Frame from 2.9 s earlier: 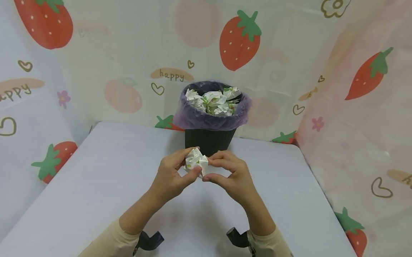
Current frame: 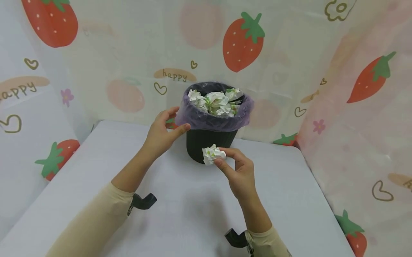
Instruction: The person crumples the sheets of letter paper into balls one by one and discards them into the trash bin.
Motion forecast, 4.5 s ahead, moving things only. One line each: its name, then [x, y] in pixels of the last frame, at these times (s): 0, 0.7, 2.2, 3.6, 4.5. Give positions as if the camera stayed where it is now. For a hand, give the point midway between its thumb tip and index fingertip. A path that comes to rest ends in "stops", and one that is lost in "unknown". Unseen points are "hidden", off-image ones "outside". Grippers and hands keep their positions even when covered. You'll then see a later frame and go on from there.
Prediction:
crumpled white and green paper ball: [213, 154] [217, 151] [228, 86] [210, 85] hidden
left hand: [184, 118] [190, 100] stops
right hand: [213, 154] [217, 151] [227, 90] [211, 86] [232, 90]

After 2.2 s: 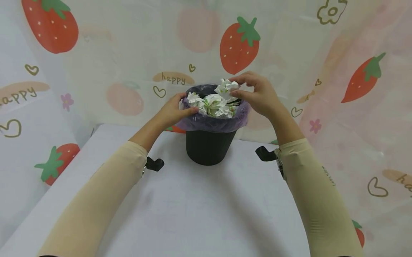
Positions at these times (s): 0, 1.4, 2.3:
crumpled white and green paper ball: [226, 88] [209, 87] hidden
right hand: [226, 91] [210, 88] [230, 92]

